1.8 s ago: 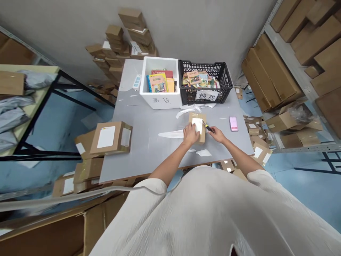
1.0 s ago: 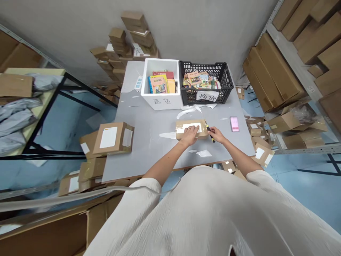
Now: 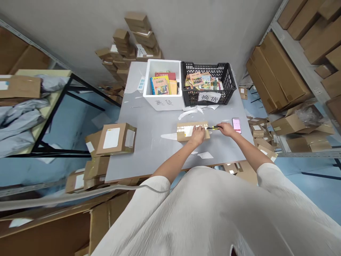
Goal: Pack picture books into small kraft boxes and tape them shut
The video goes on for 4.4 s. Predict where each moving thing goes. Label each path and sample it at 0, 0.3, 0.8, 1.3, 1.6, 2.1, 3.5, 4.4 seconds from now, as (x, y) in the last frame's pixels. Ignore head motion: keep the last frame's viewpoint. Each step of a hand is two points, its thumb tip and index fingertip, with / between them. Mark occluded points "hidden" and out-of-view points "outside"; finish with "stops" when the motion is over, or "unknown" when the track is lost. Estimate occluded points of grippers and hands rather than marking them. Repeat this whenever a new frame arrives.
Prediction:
small kraft box with white label: (193, 131) (193, 132) (192, 132) (193, 131) (193, 130) (193, 131) (193, 131) (202, 130)
left hand: (202, 137)/(205, 130) (202, 138)/(205, 130) (202, 138)/(205, 130) (202, 137)/(206, 129) (200, 132)/(203, 121) (198, 129)/(200, 120) (187, 141)/(180, 128) unknown
right hand: (217, 128)/(215, 127) (213, 126)/(212, 127) (216, 131)/(216, 132) (218, 132)/(219, 133) (219, 129)/(219, 130) (217, 135)/(214, 131) (208, 132)/(209, 130) (218, 130)/(219, 130)

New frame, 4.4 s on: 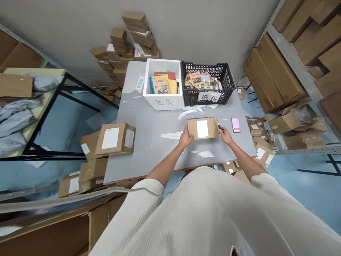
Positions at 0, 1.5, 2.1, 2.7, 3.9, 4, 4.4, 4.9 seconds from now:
black and yellow utility knife: (220, 127) (215, 121) (201, 126) (198, 125) (197, 125) (198, 124) (203, 124) (218, 124)
right hand: (219, 129)/(219, 129) (216, 123)/(215, 126) (201, 128)/(199, 127) (199, 126)/(198, 125) (200, 126)/(199, 126) (201, 126)/(200, 126) (204, 126)/(204, 126) (220, 124)/(220, 125)

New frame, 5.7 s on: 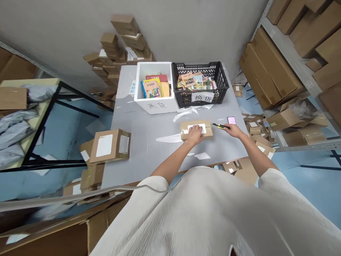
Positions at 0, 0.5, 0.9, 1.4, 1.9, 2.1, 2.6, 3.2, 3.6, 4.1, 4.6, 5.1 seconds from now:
black and yellow utility knife: (220, 126) (221, 127) (215, 126) (216, 128) (217, 129) (216, 130) (219, 133) (219, 131) (217, 131) (217, 130) (221, 125) (203, 122)
left hand: (202, 136)/(202, 129) (202, 138)/(202, 130) (202, 138)/(202, 130) (202, 138)/(202, 130) (202, 138)/(203, 131) (202, 138)/(203, 131) (202, 138)/(203, 130) (199, 130)/(202, 121) (199, 129)/(201, 120) (199, 129)/(201, 121) (199, 128)/(200, 122) (197, 138)/(197, 131)
right hand: (223, 128)/(222, 129) (223, 129)/(222, 128) (219, 125)/(217, 125) (217, 129)/(216, 129) (218, 131)/(218, 133) (217, 131)/(217, 133) (220, 134)/(221, 136) (220, 133)/(218, 130) (219, 133)/(216, 129) (219, 132)/(217, 127) (222, 128)/(222, 124) (205, 125)/(204, 122)

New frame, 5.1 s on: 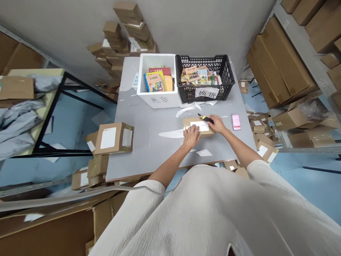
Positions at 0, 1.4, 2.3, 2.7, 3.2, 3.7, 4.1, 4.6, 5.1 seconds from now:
black and yellow utility knife: (206, 119) (213, 123) (216, 129) (219, 126) (217, 126) (219, 130) (224, 131) (218, 132) (218, 132)
left hand: (199, 135)/(199, 128) (208, 134)/(204, 123) (201, 138)/(206, 129) (201, 137)/(206, 129) (201, 138)/(206, 129) (201, 137)/(205, 130) (203, 134)/(206, 125) (200, 131)/(204, 122) (200, 132)/(203, 121)
right hand: (208, 122)/(207, 118) (212, 126)/(213, 125) (213, 126)/(214, 127) (220, 128)/(221, 129) (221, 126)/(218, 126) (221, 132)/(219, 133) (222, 131)/(223, 132) (220, 135)/(217, 131) (219, 135)/(217, 130)

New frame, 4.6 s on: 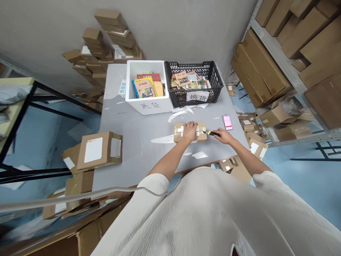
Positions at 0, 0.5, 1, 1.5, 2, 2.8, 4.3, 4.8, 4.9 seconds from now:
black and yellow utility knife: (212, 133) (212, 132) (220, 127) (216, 128) stops
left hand: (194, 133)/(198, 125) (194, 135)/(196, 123) (194, 133)/(195, 125) (187, 140)/(183, 131) (183, 144)/(178, 135) (183, 140)/(174, 128) (185, 149)/(189, 141) (182, 147)/(177, 134) (183, 147)/(180, 131)
right hand: (214, 136)/(211, 132) (213, 136)/(210, 131) (220, 130)/(220, 127) (216, 132)/(217, 131) (215, 133)/(218, 131) (206, 132)/(205, 125) (194, 133)/(199, 121) (199, 132)/(200, 121) (200, 132)/(201, 120)

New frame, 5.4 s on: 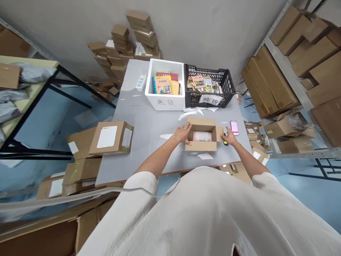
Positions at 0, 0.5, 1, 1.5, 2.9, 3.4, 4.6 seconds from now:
pink cylindrical item in clear wrap: (202, 136) (199, 136) (199, 138) hidden (227, 126) (222, 135) (224, 135)
right hand: (221, 134)/(223, 125) (201, 136)/(197, 135) (198, 140)/(194, 139) (199, 140)/(198, 141) (233, 128)/(235, 128) (225, 137)/(225, 135) (214, 133)/(211, 135)

